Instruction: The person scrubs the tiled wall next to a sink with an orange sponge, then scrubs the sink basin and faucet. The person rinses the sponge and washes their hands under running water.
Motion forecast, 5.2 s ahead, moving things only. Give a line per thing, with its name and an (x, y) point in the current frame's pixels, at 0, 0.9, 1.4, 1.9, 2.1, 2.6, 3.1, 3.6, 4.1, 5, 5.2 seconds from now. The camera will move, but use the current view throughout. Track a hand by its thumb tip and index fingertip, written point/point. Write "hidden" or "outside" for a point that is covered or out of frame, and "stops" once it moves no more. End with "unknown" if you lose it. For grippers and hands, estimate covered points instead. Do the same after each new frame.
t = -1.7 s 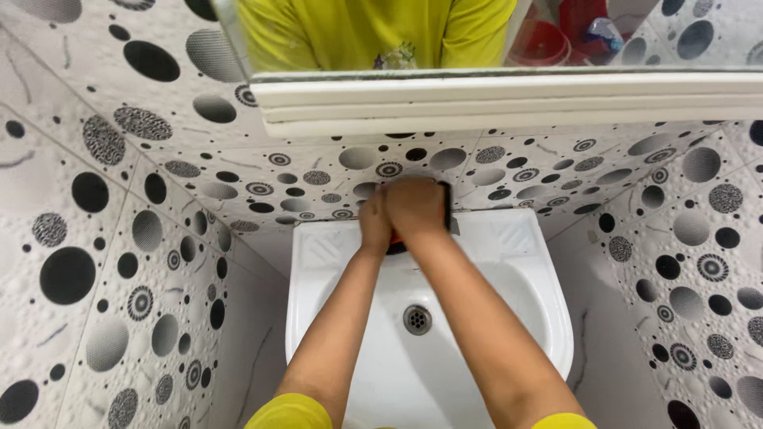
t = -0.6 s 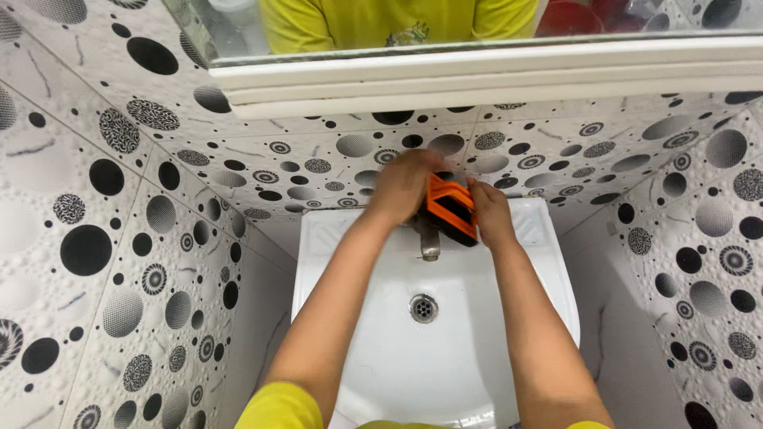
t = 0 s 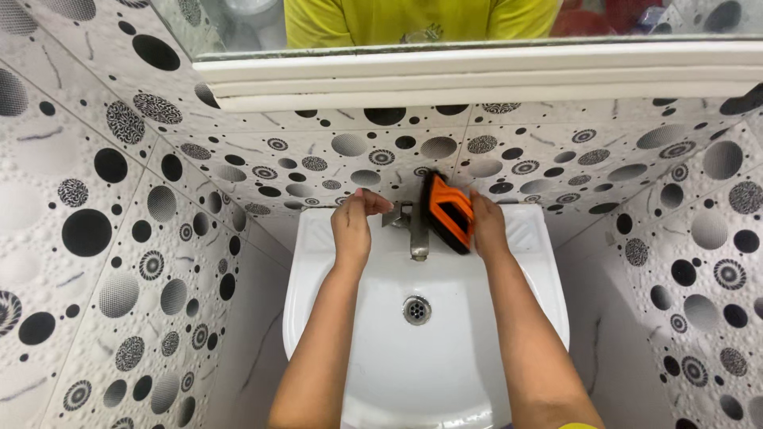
orange and black scrub sponge: (449, 212) (404, 208) (419, 224) (419, 243) (414, 209) (417, 229) (418, 256) (418, 225) (413, 205) (385, 211) (388, 198)
left hand: (356, 192)/(383, 205) (398, 172)/(392, 181) (409, 182)/(407, 200) (410, 199)/(404, 214) (408, 170)/(407, 190) (410, 189)/(406, 205) (410, 207)/(405, 225) (407, 184)/(404, 205) (404, 165)/(404, 185) (358, 180)/(369, 191) (306, 200)/(331, 206)
right hand: (474, 192)/(463, 197) (400, 178)/(409, 189) (416, 186)/(425, 202) (418, 201)/(423, 212) (413, 174)/(420, 188) (417, 191)/(424, 205) (418, 210)/(424, 226) (417, 190)/(420, 201) (412, 169)/(417, 180) (369, 177)/(380, 184) (359, 189)/(368, 191)

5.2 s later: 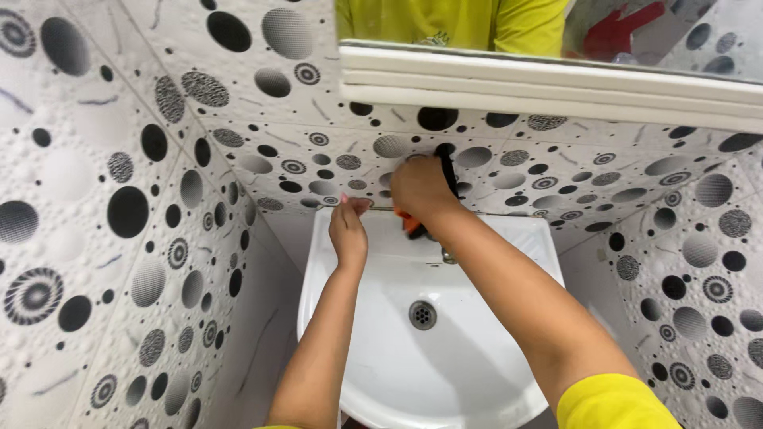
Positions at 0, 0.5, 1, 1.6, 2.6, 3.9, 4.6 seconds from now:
orange and black scrub sponge: (424, 200) (422, 223) (402, 230) (486, 233) (487, 247) (488, 257) (450, 301)
left hand: (345, 197)/(366, 205) (325, 214)/(351, 224) (326, 225)/(351, 238) (354, 228)/(377, 243) (403, 214)/(422, 230) (399, 210)/(418, 228) (373, 236)/(393, 254)
right hand: (396, 189)/(404, 191) (405, 208)/(409, 213) (390, 214)/(397, 219) (501, 199)/(507, 221) (501, 217)/(500, 250) (497, 224)/(502, 254) (450, 295)/(453, 296)

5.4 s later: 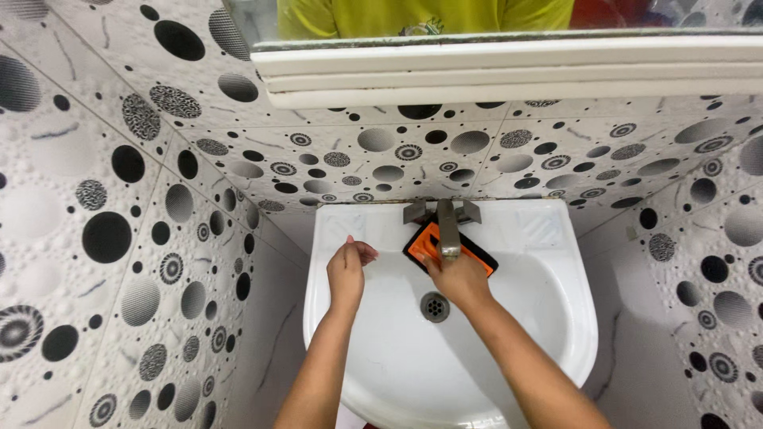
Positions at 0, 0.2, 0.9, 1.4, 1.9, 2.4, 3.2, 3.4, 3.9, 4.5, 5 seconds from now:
orange and black scrub sponge: (449, 254) (446, 254) (439, 253) (427, 266) (434, 260) (416, 268) (410, 209) (421, 212) (451, 174) (419, 202) (478, 355)
left hand: (347, 240)/(371, 253) (355, 235)/(379, 249) (355, 235)/(378, 250) (347, 234)/(371, 250) (369, 221)/(384, 218) (345, 212)/(362, 208) (307, 205)/(328, 203) (296, 207)/(320, 206) (302, 206)/(330, 207) (312, 207)/(342, 210) (282, 247)/(308, 248)
right hand: (426, 259)/(440, 260) (421, 256)/(438, 260) (417, 254)/(435, 260) (414, 247)/(431, 254) (415, 260)/(434, 269) (386, 262)/(404, 253) (377, 199)/(379, 200) (382, 204)/(384, 204) (396, 189)/(398, 188) (380, 204)/(383, 204) (467, 330)/(485, 320)

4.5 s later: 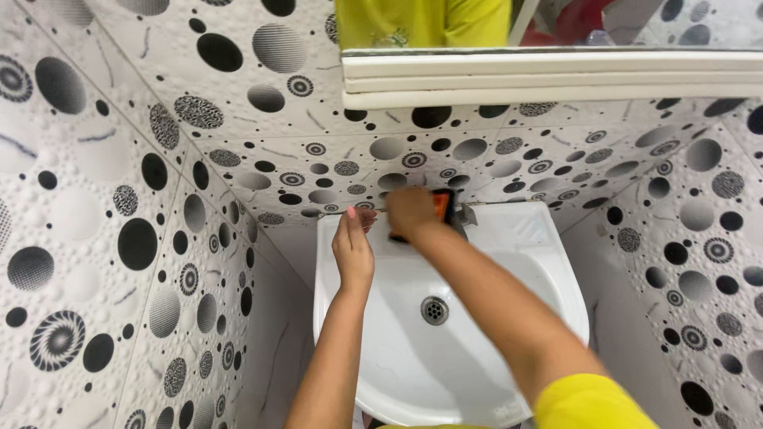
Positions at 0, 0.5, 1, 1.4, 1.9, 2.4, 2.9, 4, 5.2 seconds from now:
orange and black scrub sponge: (429, 211) (498, 348) (552, 246) (559, 242) stops
left hand: (348, 214)/(371, 218) (326, 252)/(344, 254) (419, 368)/(418, 362) (426, 375)/(428, 364) (420, 327)/(425, 322) (426, 309)/(440, 299) (412, 290)/(418, 274) (433, 272)/(436, 259) (409, 299)/(411, 279)
right hand: (397, 214)/(399, 214) (494, 322)/(507, 313) (550, 240)/(567, 223) (474, 198)/(471, 192) (483, 241)/(477, 220) (467, 296)/(454, 297) (458, 274)/(443, 267) (482, 268)/(466, 258) (449, 274)/(430, 268)

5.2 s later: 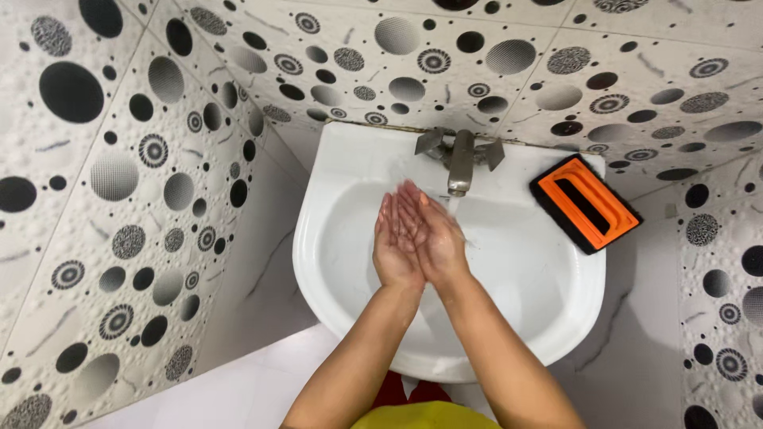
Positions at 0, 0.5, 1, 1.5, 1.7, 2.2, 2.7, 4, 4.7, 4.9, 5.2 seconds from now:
left hand: (385, 222)/(395, 203) (393, 236)/(405, 223) (402, 251)/(411, 239) (390, 258)/(398, 248) (384, 252)/(398, 240) (383, 254)/(401, 248) (381, 283)/(394, 273) (413, 225)/(415, 209) (391, 231)/(392, 214) (406, 259)/(391, 251) (409, 272)/(406, 257)
right hand: (431, 204)/(415, 194) (430, 225)/(413, 218) (442, 238)/(425, 238) (428, 245)/(412, 245) (429, 235)/(411, 231) (434, 243)/(419, 244) (415, 274)/(398, 276) (459, 224)/(446, 214) (437, 218)/(418, 209) (466, 246)/(466, 237) (583, 223)/(613, 214)

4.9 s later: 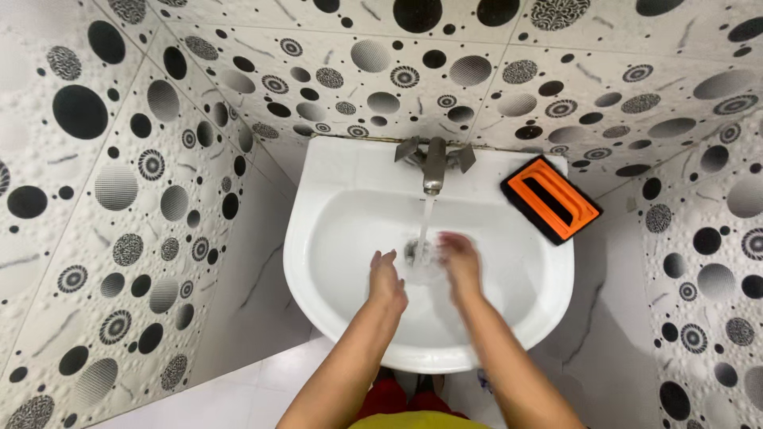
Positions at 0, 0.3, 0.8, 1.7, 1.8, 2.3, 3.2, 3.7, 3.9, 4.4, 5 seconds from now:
orange and black scrub sponge: (551, 199) (553, 199) (453, 270) (442, 266) (448, 274) (410, 324) (344, 161) (360, 157) stops
left hand: (392, 249)/(378, 244) (394, 261)/(392, 249) (363, 290)/(367, 279) (347, 342)/(347, 324) (349, 339)/(349, 323) (398, 316)/(408, 285) (347, 153)/(353, 135) (406, 231)/(421, 233) (397, 244)/(409, 246) (410, 233)/(424, 232) (426, 226)/(442, 224)
right hand: (446, 233)/(446, 224) (552, 204)/(578, 194) (468, 259)/(478, 270) (448, 257)/(447, 271) (455, 265)/(458, 282) (416, 306)/(421, 288) (433, 263)/(423, 262) (450, 244)/(442, 239) (436, 258)/(426, 250) (452, 244)/(446, 238) (470, 243)/(465, 235)

